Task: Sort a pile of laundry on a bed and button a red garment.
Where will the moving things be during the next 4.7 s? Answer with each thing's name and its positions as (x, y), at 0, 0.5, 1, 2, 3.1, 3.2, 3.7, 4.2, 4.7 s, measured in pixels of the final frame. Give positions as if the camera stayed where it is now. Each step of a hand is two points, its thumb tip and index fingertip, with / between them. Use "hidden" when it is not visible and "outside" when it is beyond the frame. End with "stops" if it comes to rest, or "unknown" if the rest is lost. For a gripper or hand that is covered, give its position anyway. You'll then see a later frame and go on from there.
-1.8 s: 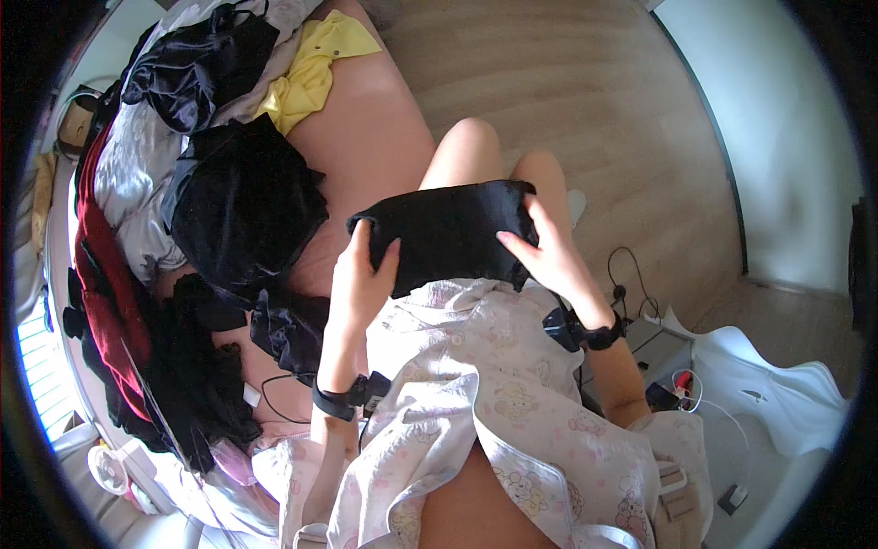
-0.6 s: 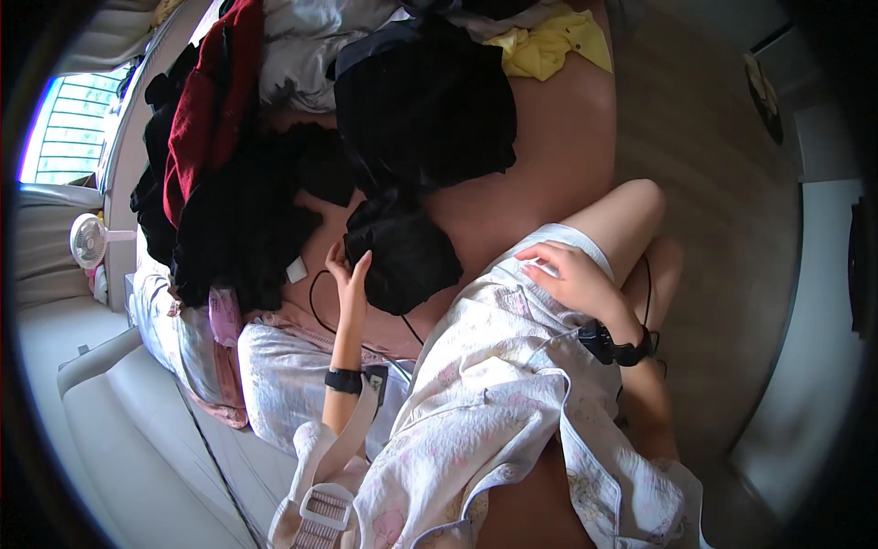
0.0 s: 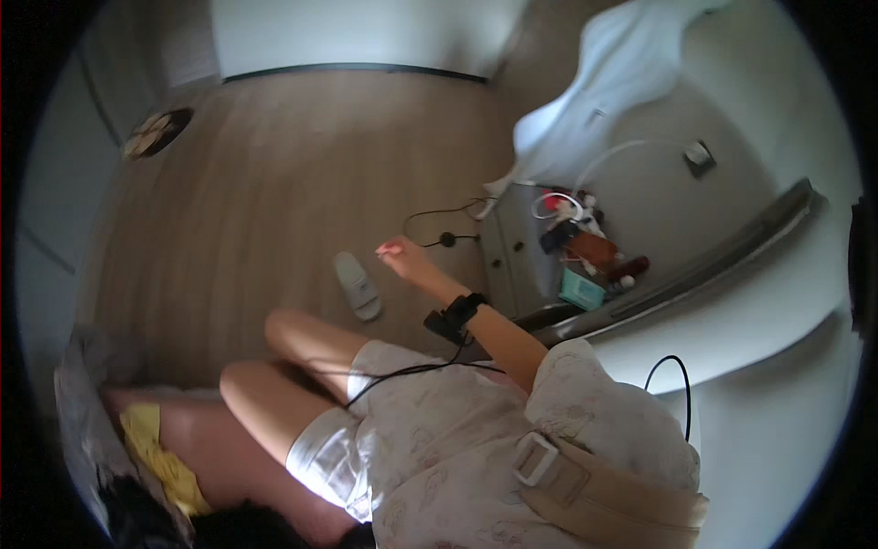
left hand: (336, 545)/outside outside outside outside outside outside outside unknown
right hand: (380, 255)/(380, 253) (416, 246)/(410, 244) (254, 434)/(254, 434) (299, 463)/(295, 462) (314, 457)/(307, 458) (313, 457)/(305, 459) (311, 458)/(304, 461) (313, 458)/(305, 461) outside

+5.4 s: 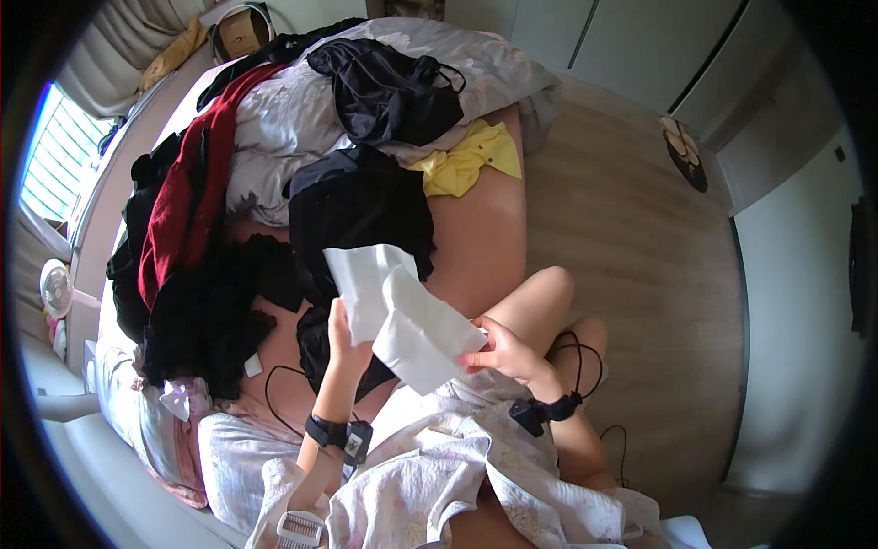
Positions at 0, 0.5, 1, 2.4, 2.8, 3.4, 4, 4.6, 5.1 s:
white tissue: (364, 281) (408, 306) hidden hidden hidden hidden hidden hidden hidden
white tissue: (425, 336) (445, 340) (463, 327) (445, 329) stops
left hand: (344, 292)/(367, 285) (402, 304)/(392, 306) (459, 372)/(440, 362) (469, 432)/(486, 429) (504, 371)/(519, 360) (508, 370)/(520, 348) (498, 358)/(507, 349) stops
right hand: (460, 359)/(458, 331) (464, 341)/(468, 324) (474, 375)/(472, 319) unknown

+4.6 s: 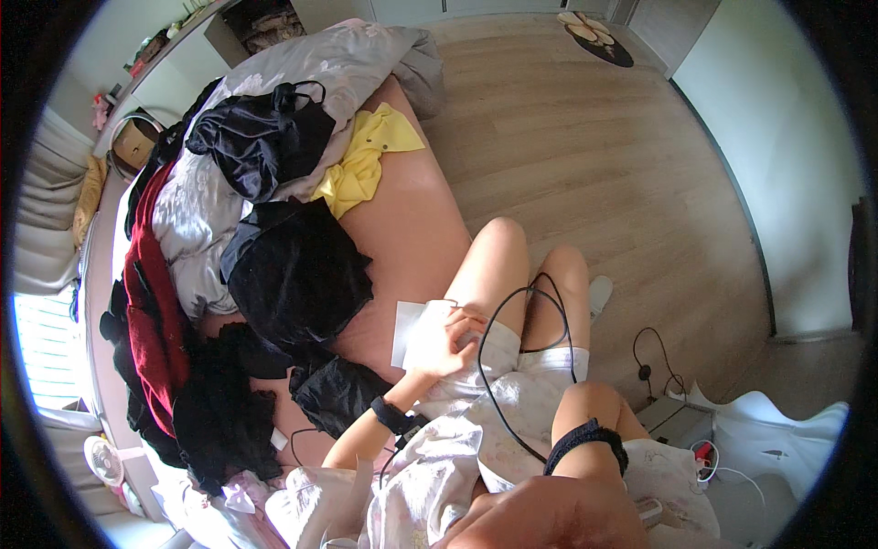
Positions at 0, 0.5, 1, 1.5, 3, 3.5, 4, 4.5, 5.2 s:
white tissue: hidden hidden hidden hidden hidden hidden outside (548, 343) (639, 473)
left hand: (472, 343)/(477, 332) (473, 344)/(477, 331) (473, 344)/(476, 331) (473, 344)/(477, 332) (472, 341)/(476, 329) (468, 341)/(473, 329) (474, 343)/(479, 330) (458, 334)/(469, 324) (402, 298)/(412, 291)

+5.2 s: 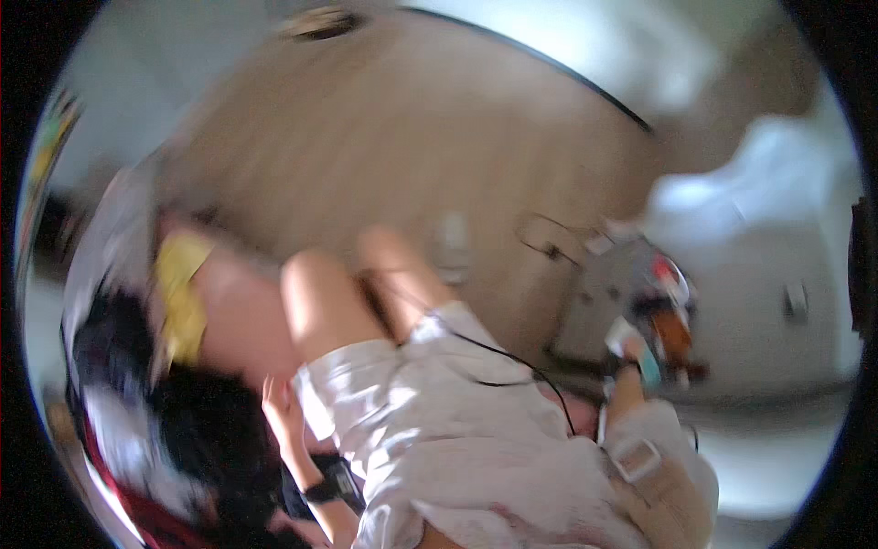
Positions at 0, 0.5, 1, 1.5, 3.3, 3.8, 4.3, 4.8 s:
red knit sweater: (123, 494) (123, 494) (123, 494) (123, 494) hidden (49, 368) (72, 210) (138, 155)
long black garment: hidden (162, 532) (162, 532) (162, 532) outside (213, 513) stops
left hand: (286, 387)/(288, 376) (220, 447)/(198, 455) (221, 410)/(195, 418) (215, 506)/(206, 512) unknown
right hand: (609, 311)/(612, 312) (613, 279)/(616, 278) (455, 253)/(452, 250) (290, 367)/(289, 360) (299, 319)/(304, 319) outside/(136, 490) (194, 49)/(196, 31) outside

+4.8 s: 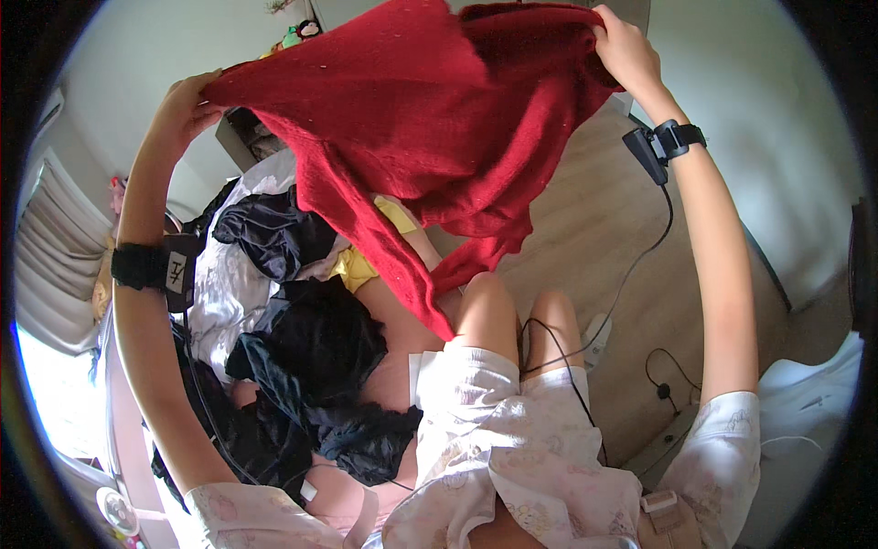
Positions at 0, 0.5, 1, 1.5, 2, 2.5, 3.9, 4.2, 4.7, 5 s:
red knit sweater: (425, 117) (441, 127) (465, 129) (469, 154) (465, 153) (473, 161) (402, 241) (377, 240) (397, 289) (409, 291)
left hand: (217, 61)/(225, 75) (255, 61)/(266, 64) (289, 75)/(295, 82) (291, 88)/(296, 88) (280, 94)/(283, 93) (283, 96)/(284, 101) (271, 192)/(300, 171) (254, 230)/(274, 200) (283, 245)/(305, 225) (306, 243)/(327, 231)
right hand: (601, 22)/(599, 9) (621, 34)/(615, 21) (624, 49)/(618, 32) (621, 43)/(612, 33) (609, 57)/(604, 52) (617, 59)/(611, 53) (457, 268)/(470, 205) (454, 287)/(464, 268) (473, 298)/(458, 280) (458, 322)/(438, 304)

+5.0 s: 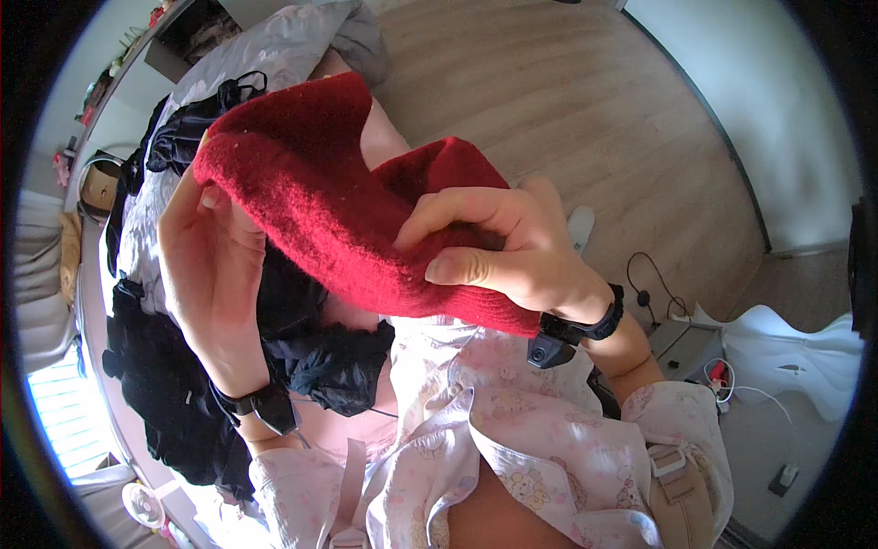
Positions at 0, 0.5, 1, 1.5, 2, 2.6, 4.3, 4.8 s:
red knit sweater: (350, 213) (353, 230) (354, 229) (357, 229) (418, 213) (592, 177) (673, 76) (569, 19)
left hand: (193, 176)/(217, 149) (208, 166)/(236, 142) (214, 165)/(241, 145) (217, 165)/(244, 146) (387, 119)/(392, 99) (450, 218)/(433, 147) (498, 168)/(497, 125) outside
right hand: (429, 277)/(393, 248) (423, 305)/(391, 271) (416, 297)/(391, 254) (428, 289)/(398, 251) (423, 222)/(420, 107) (714, 155)/(707, 101) unknown

